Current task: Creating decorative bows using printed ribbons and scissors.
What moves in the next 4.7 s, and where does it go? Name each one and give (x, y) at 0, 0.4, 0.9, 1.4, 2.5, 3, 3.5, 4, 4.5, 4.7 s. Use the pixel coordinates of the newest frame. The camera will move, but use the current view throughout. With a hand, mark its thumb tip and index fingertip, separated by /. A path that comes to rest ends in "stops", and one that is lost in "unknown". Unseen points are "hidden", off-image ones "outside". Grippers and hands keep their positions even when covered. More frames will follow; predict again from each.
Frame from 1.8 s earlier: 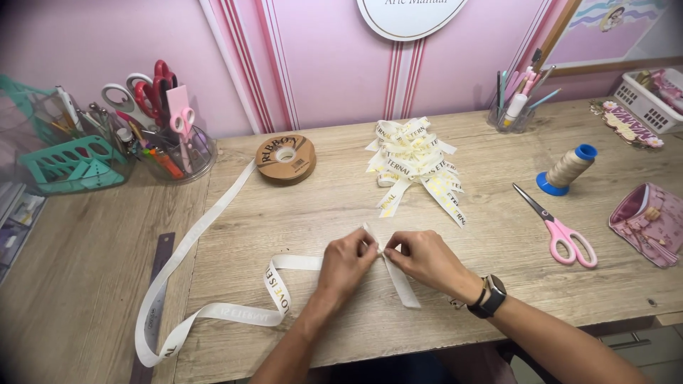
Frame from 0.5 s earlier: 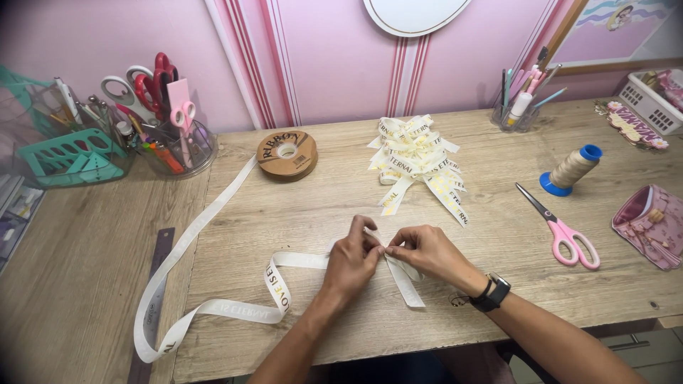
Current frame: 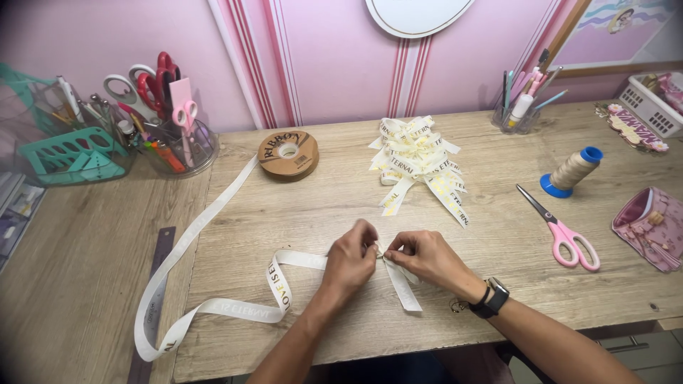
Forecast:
left hand: (377, 249)/(377, 240) (379, 258)/(380, 253) (377, 248)/(372, 253) (383, 256)/(380, 255) (377, 247)/(373, 245) stops
right hand: (390, 259)/(389, 258) (389, 257)/(389, 256) (391, 261)/(390, 260) (395, 256)/(393, 254) (389, 253)/(387, 248) (387, 251)/(391, 250) (388, 257)/(393, 251) (393, 253)/(391, 249) (405, 256)/(405, 247) (399, 252)/(404, 247)

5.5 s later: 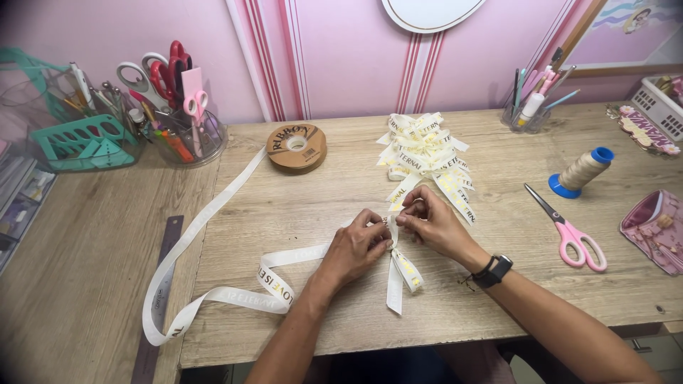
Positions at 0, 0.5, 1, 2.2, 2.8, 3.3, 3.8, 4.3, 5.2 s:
right hand: (399, 220)/(404, 205) (393, 221)/(401, 209) (393, 223)/(401, 210) (397, 225)/(403, 214) (397, 226)/(404, 217) (398, 240)/(402, 212) (396, 234)/(404, 210) (398, 230)/(414, 216) (393, 233)/(407, 219)

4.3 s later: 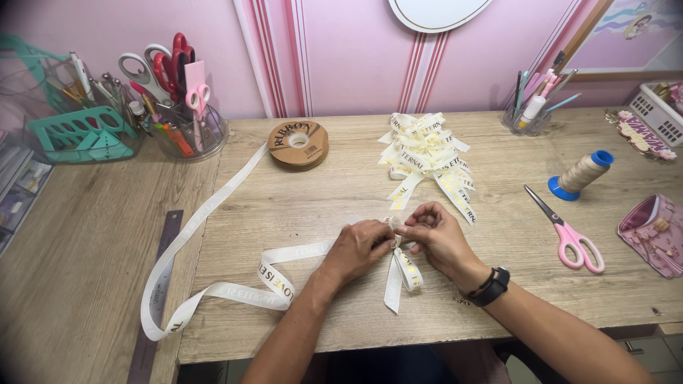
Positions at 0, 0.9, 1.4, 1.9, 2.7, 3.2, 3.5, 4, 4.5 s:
white printed ribbon bow: (397, 246) (398, 245) (395, 245) (394, 251) (396, 249) (404, 256) stops
left hand: (393, 243)/(390, 241) (391, 244)/(389, 241) (389, 245)/(387, 242) (389, 246)/(385, 244) (387, 246)/(385, 243) (400, 253)/(392, 252) (397, 253)/(396, 252) (408, 259)/(401, 258) (409, 253)/(405, 235)
right hand: (400, 229)/(415, 215) (395, 232)/(409, 218) (403, 250)/(405, 235) (396, 248)/(400, 250) (430, 235)/(426, 235) (413, 254)/(411, 253) (415, 250)/(412, 248) (414, 249)/(414, 247) (563, 246)/(577, 256)

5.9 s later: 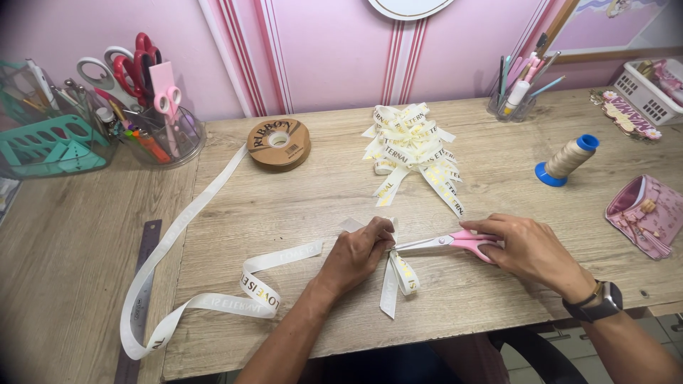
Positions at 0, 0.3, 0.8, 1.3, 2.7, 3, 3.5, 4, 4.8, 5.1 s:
white printed ribbon bow: (392, 252) (391, 252) (391, 253) (385, 245) (394, 252) (399, 248) (396, 253) (401, 265) (391, 251) (395, 255)
large pink-handled scissors: (461, 240) (459, 240) (471, 239) (502, 240) (561, 261) stops
left hand: (389, 242)/(389, 232) (388, 242)/(389, 233) (387, 238)/(381, 227) (417, 308)/(415, 258) (377, 256)/(371, 249) (369, 272)/(357, 264) (381, 258)/(371, 246) (403, 270)/(390, 247) (412, 262)/(402, 251) (407, 267)/(402, 256)
right hand: (479, 248)/(463, 226) (470, 248)/(460, 227) (487, 247)/(477, 226) (507, 245)/(508, 239) (405, 245)/(395, 245) (399, 237)/(394, 237) (406, 228)/(398, 238) (407, 279)/(402, 257) (394, 236)/(399, 239) (403, 225)/(401, 234)

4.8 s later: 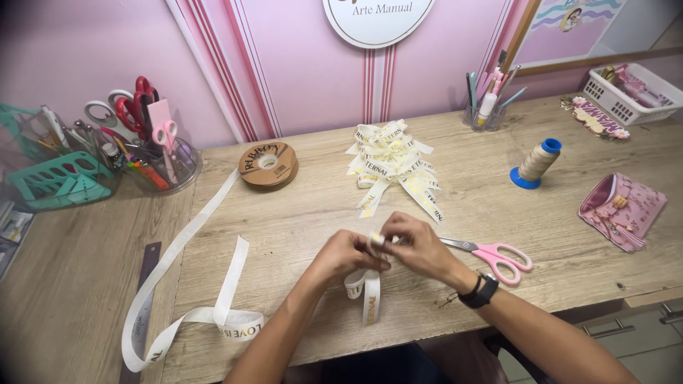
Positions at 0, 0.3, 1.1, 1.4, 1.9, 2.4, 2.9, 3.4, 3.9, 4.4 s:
white printed ribbon bow: (372, 261) (377, 264) (386, 247) (388, 252) (403, 260) (406, 246) (388, 245) (380, 257) (383, 260) (392, 265)
left hand: (392, 270)/(384, 260) (389, 276)/(386, 266) (388, 260)/(385, 227) (391, 263)/(385, 236) (388, 244)/(385, 237) (413, 255)/(408, 248) (402, 248)/(393, 253) (386, 258)/(377, 257) (387, 255)/(379, 252) (402, 272)/(392, 257)
right hand: (374, 247)/(379, 249) (381, 235)/(382, 244) (385, 251)/(387, 246) (382, 256)/(376, 242) (404, 255)/(417, 215) (437, 220)/(442, 232) (395, 259)/(394, 255) (410, 240)/(408, 216) (390, 263)/(391, 264) (401, 260)/(398, 255)

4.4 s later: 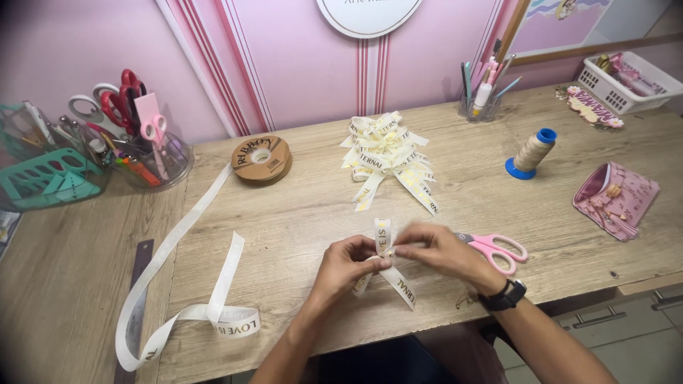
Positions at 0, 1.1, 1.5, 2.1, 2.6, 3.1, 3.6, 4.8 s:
white printed ribbon bow: (385, 258) (385, 252) (387, 256) (389, 226) (390, 161) (400, 185) stops
long white printed ribbon strip: (125, 317) (125, 317) (125, 317) (125, 317) (125, 317) (125, 317) (114, 341) (317, 247)
left hand: (395, 265)/(386, 249) (387, 259)/(380, 250) (387, 257)/(385, 245) (374, 187)/(386, 206) (369, 174)/(349, 145) (259, 234)/(265, 221) (293, 307)/(292, 308) (334, 198)/(324, 179)
right hand: (394, 253)/(391, 247) (390, 248)/(388, 250) (401, 265)/(405, 251) (401, 231)/(397, 187) (406, 179)/(428, 132) (395, 238)/(394, 238) (311, 295)/(291, 274) (384, 235)/(363, 229)

